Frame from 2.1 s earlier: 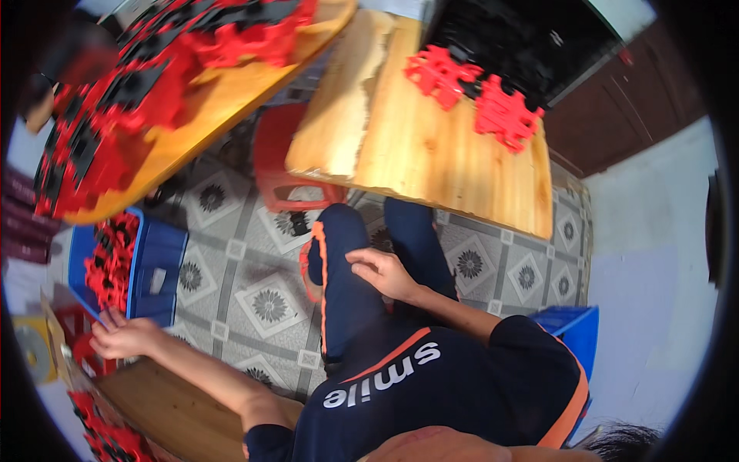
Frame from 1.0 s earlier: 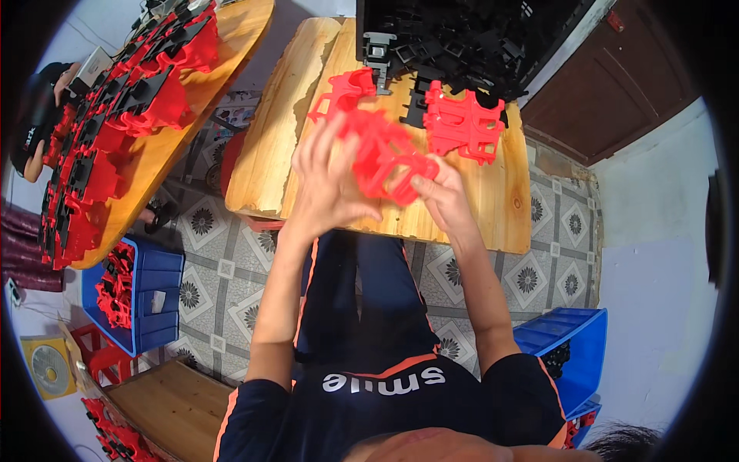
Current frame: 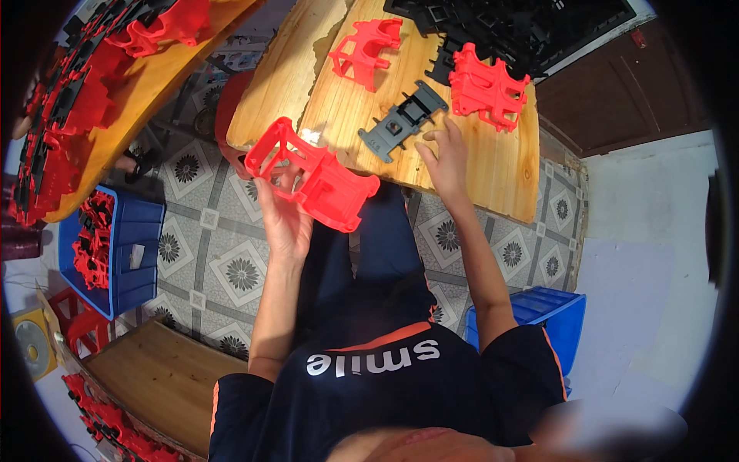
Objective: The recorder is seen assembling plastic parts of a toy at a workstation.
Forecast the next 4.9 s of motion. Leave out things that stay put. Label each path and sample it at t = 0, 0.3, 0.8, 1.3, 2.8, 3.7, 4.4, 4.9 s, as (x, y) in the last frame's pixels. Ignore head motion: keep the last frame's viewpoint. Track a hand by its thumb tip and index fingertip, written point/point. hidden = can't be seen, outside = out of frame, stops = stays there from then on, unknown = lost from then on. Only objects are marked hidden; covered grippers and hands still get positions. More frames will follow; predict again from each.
red plastic toy car body: (312, 176) (298, 193) (296, 205) (296, 222) hidden hidden hidden hidden
red plastic toy car body: (366, 52) (366, 52) (366, 52) (366, 52) (366, 52) (366, 52) (353, 51) (331, 124)
black plastic toy chassis: (403, 120) (390, 124) (322, 196) (324, 199) hidden hidden hidden hidden
left hand: (251, 181)/(275, 155) (242, 193)/(264, 162) (260, 172)/(290, 153) (265, 178)/(300, 153) unknown
right hand: (424, 140)/(434, 136) (388, 128)/(404, 115) (345, 232)/(334, 211) (344, 232)/(335, 214) (297, 183)/(284, 159) (365, 191)/(362, 177) (343, 106)/(349, 90) (399, 4)/(408, 1)

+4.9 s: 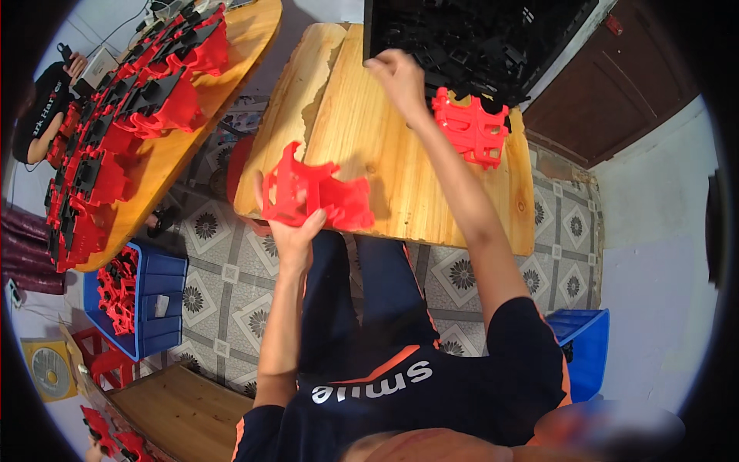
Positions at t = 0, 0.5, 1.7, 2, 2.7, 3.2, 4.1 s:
red plastic toy car body: (314, 194) (275, 249) (285, 270) (279, 286) (270, 265) (218, 289) (112, 441)
black plastic toy chassis: hidden (359, 136) (298, 253) (291, 259) (273, 255) (233, 280) (115, 448)
left hand: (332, 213)/(265, 172) (252, 266)/(245, 237) (269, 267)/(252, 231) (266, 279)/(244, 236) (224, 250)/(233, 225) (270, 308)/(175, 301) (110, 446)/outside
right hand: (367, 63)/(377, 57) (373, 146)/(369, 133) (316, 268)/(323, 253) (305, 272)/(312, 262) (303, 250)/(293, 205) (271, 278)/(256, 248) (346, 275)/(342, 268)

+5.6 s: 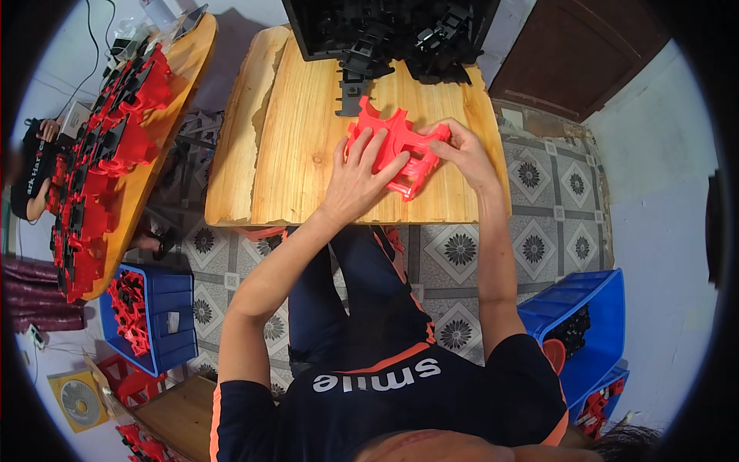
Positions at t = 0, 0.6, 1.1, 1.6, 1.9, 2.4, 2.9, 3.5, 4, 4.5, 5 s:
red plastic toy car body: (413, 162) (415, 139) (368, 138) (297, 195) (283, 230) (288, 250) (262, 236) (326, 281) (288, 266) (274, 279) (281, 287)
red plastic toy car body: (390, 141) (370, 158) (291, 103) (288, 110) stops
black plastic toy chassis: (366, 55) (366, 55) (366, 55) (363, 59) (388, 124) (423, 139) (351, 169) (311, 187) (290, 251) (280, 258) (283, 282)
left hand: (390, 188)/(404, 152) (379, 174)/(346, 126) (282, 117)/(287, 106) (264, 248)/(302, 179) (245, 244)/(279, 209) (249, 260)/(263, 225) (240, 253)/(236, 227) (246, 293)/(278, 262) (262, 275)/(252, 240) (259, 290)/(241, 238) (267, 274)/(246, 238)
right hand: (428, 141)/(427, 133) (426, 135)/(421, 119) (367, 188)/(374, 164) (364, 60)/(360, 43) (400, 140)/(402, 112) (419, 127)/(408, 116) (376, 178)/(370, 169) (337, 180)/(329, 180) (314, 260)/(324, 238) (300, 274)/(312, 256) (267, 258)/(268, 216)

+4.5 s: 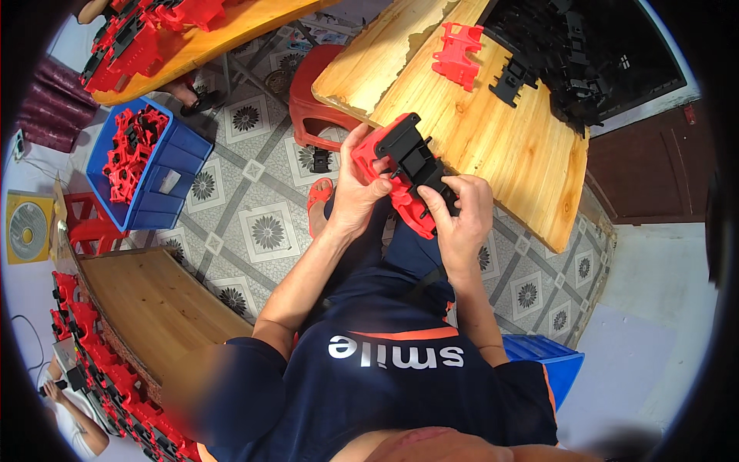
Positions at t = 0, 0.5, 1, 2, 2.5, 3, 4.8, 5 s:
red plastic toy car body: (390, 182) (400, 193) (385, 183) (387, 151) (388, 145) (300, 145) hidden hidden
black plastic toy chassis: (418, 165) (415, 188) (404, 170) (391, 150) (393, 140) (329, 140) hidden hidden
left hand: (387, 183)/(362, 125) (399, 173)/(377, 127) (376, 149)/(369, 127) (364, 100)/(372, 99) (416, 179)/(374, 107) (344, 193)/(255, 137) (93, 47)/(111, 40) (75, 133)/(77, 124)
right hand: (421, 192)/(449, 182) (418, 157)/(437, 122) (414, 212)/(417, 180) (432, 129)/(423, 98) (411, 164)/(411, 124) (368, 160)/(337, 97) (364, 224)/(364, 212) (420, 173)/(433, 157)

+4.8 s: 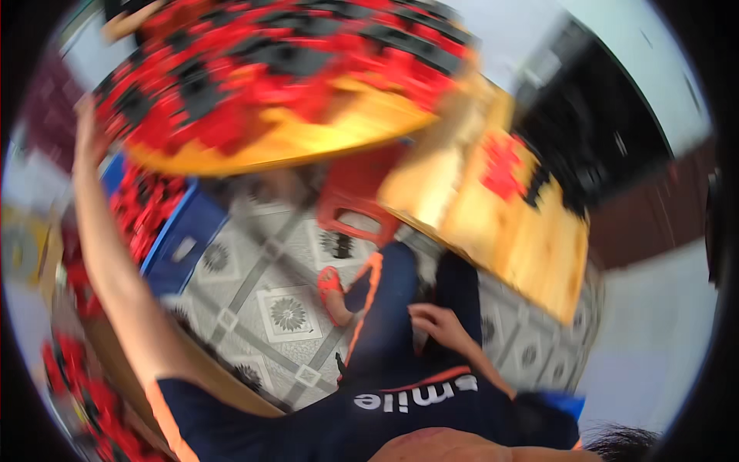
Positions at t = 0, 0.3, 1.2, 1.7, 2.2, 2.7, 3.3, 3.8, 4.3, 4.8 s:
red plastic toy car body: (502, 165) (502, 165) (479, 217) (478, 254) (479, 265) (469, 284) (386, 275) (281, 288) outside hidden
black plastic toy chassis: (537, 185) (537, 185) (531, 189) (506, 257) (487, 266) (474, 285) (384, 275) (284, 289) outside hidden
left hand: (111, 74)/(131, 71) (82, 185)/(83, 172) (470, 227)/(455, 201) (489, 278)/(463, 220) (487, 285)/(460, 230) (478, 278)/(442, 229) (346, 247)/(364, 230) (339, 318)/(252, 286) unknown
right hand: (416, 321)/(413, 309) (468, 276)/(479, 262) (530, 194)/(529, 185) (507, 277)/(514, 266) (500, 276)/(509, 256) (487, 245)/(478, 227) (405, 254)/(387, 217) (328, 290)/(304, 248) (286, 318)/(266, 309) (359, 271)/(352, 261)

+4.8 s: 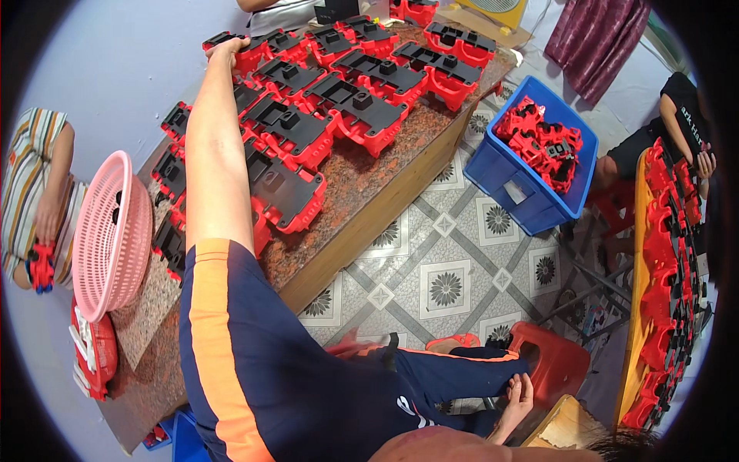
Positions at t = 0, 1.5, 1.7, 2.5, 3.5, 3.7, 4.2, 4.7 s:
right hand: (520, 381)/(523, 373) (472, 416)/(484, 409) (447, 441)/(458, 437) outside outside outside outside unknown

